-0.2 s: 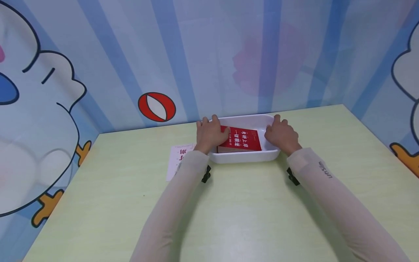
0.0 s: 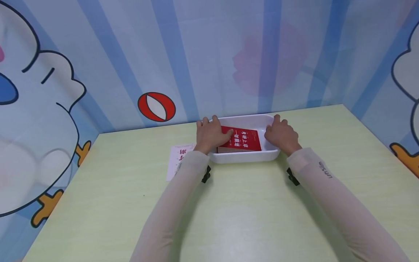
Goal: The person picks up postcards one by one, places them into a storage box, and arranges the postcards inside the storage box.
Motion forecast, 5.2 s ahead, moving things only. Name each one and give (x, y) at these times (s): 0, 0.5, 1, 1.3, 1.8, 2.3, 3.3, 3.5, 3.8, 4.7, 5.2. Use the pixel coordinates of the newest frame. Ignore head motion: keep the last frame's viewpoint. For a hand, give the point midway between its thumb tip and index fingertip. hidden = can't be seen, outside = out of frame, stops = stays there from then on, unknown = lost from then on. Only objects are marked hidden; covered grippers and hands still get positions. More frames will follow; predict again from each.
left hand: (222, 126) (223, 129) (223, 132) (223, 132) (223, 132) (223, 127) (215, 122) (212, 121) (204, 122) (194, 137) (192, 144)

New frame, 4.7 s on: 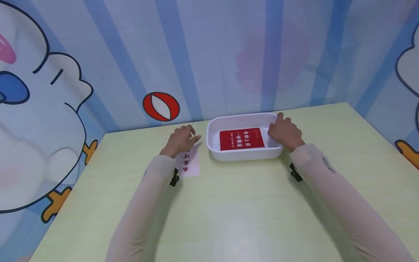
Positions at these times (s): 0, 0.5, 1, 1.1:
left hand: (198, 136) (196, 143) stops

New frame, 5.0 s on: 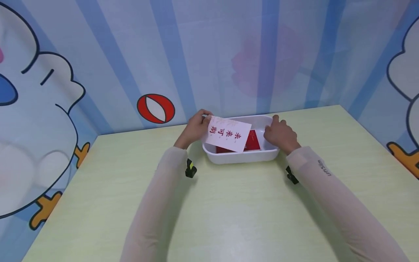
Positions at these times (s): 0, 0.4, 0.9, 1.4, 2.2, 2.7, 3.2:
pale pink postcard with red text: (228, 134) (233, 133) (234, 133) (235, 135) (238, 138) stops
left hand: (211, 117) (214, 117) (217, 119) (219, 122) (220, 126) (221, 131) (221, 133)

